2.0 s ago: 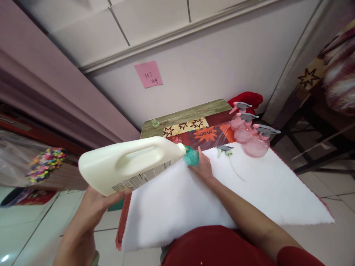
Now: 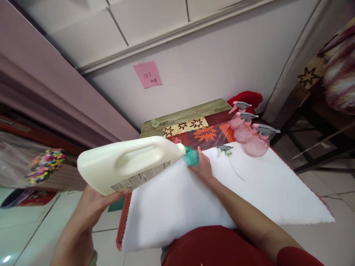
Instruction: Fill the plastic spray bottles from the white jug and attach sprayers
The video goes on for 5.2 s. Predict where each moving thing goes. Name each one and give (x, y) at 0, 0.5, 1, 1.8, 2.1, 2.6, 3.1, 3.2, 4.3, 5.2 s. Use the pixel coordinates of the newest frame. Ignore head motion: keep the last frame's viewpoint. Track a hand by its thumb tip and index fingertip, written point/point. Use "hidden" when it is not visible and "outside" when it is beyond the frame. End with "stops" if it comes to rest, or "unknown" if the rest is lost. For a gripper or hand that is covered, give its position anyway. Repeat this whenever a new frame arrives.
white detergent jug with green spout: (128, 163) (128, 164) (129, 164) (129, 164) (129, 164) (130, 167) (141, 178) (143, 178) (146, 178) (122, 183)
left hand: (130, 191)/(122, 164) (129, 191)/(121, 164) (130, 191)/(123, 165) (130, 192)/(123, 166) (130, 191)/(122, 165) (133, 192)/(124, 168) (141, 198)/(137, 184) (141, 198)/(137, 185) (134, 211)/(133, 189) (122, 197)/(123, 198)
right hand: (190, 165)/(199, 146) (190, 165)/(198, 146) (190, 165)/(198, 146) (190, 165)/(198, 146) (190, 165)/(198, 146) (190, 165)/(198, 146) (189, 165)/(198, 146) (189, 165)/(198, 146) (160, 211)/(163, 178) (172, 195)/(174, 176)

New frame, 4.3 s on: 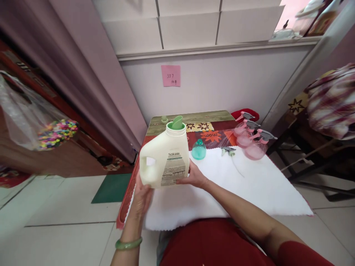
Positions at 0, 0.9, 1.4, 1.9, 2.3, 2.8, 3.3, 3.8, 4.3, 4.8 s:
white detergent jug with green spout: (166, 155) (141, 157) (149, 149) (151, 152) (151, 152) (146, 160) stops
teal plastic spray bottle: (199, 151) (199, 151) (199, 151) (199, 151) (199, 151) (199, 151) (199, 151) (200, 148) (199, 162) (202, 163)
grey and green sprayer head with tube: (229, 151) (229, 151) (229, 151) (229, 151) (229, 151) (229, 150) (230, 148) (256, 133) (247, 132) (229, 136)
left hand: (153, 181)/(149, 166) (138, 171)/(136, 173) (145, 162)/(141, 167) (155, 175)/(138, 174) (151, 165)/(129, 164) (141, 169)/(136, 171) (202, 167)/(187, 154) (207, 154)/(194, 144) (207, 168)/(194, 157) (209, 171)/(196, 157)
right hand: (176, 184)/(178, 160) (185, 176)/(186, 161) (229, 176)/(228, 172) (233, 162)/(233, 163) (236, 156)/(237, 153) (230, 152)/(234, 154) (228, 150)/(233, 154) (250, 141)/(249, 142) (240, 130)/(239, 125) (222, 138)/(223, 136)

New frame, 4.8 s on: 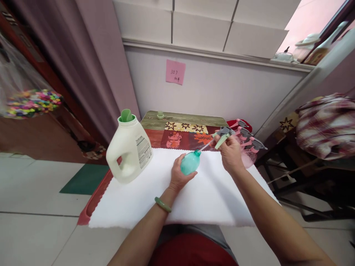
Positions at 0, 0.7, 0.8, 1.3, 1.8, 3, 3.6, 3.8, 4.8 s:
teal plastic spray bottle: (190, 163) (191, 167) (189, 166) (189, 167) (189, 169) (193, 169) (195, 167) stops
grey and green sprayer head with tube: (222, 136) (212, 139) (211, 142) (207, 149) (208, 151) (213, 154) (217, 153) (216, 154) (222, 155)
left hand: (195, 172)/(185, 155) (182, 162)/(188, 162) (179, 160)/(188, 161) (177, 159)/(195, 164) (179, 159)/(197, 167) (183, 160)/(194, 165) (184, 163)/(188, 159) (183, 161)/(193, 162) (201, 184)/(190, 164)
right hand: (214, 136)/(216, 135) (206, 143)/(203, 140) (204, 145)/(201, 143) (201, 152)/(197, 148) (202, 154)/(197, 152) (205, 156)/(202, 151) (210, 154)/(207, 150) (209, 154)/(206, 150) (207, 152)/(207, 153)

